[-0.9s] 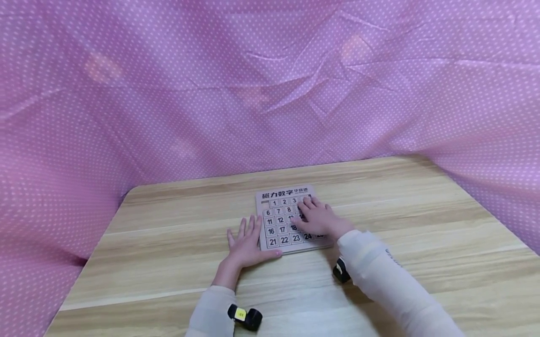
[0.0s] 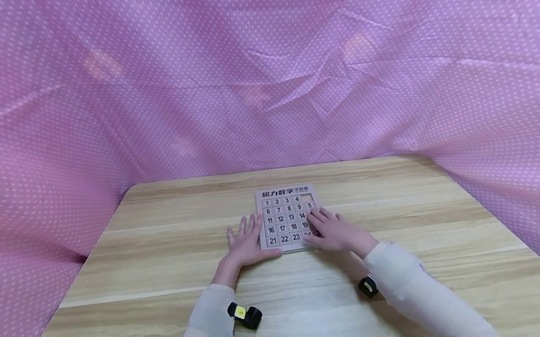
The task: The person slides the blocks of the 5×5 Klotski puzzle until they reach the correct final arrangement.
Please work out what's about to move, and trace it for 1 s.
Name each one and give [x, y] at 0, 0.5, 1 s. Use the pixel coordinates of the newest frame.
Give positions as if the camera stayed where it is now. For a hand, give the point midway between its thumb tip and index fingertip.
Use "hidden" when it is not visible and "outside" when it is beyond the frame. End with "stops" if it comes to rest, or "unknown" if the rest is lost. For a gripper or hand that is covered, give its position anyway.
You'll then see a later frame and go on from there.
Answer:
right hand: [301, 225] [311, 246] unknown

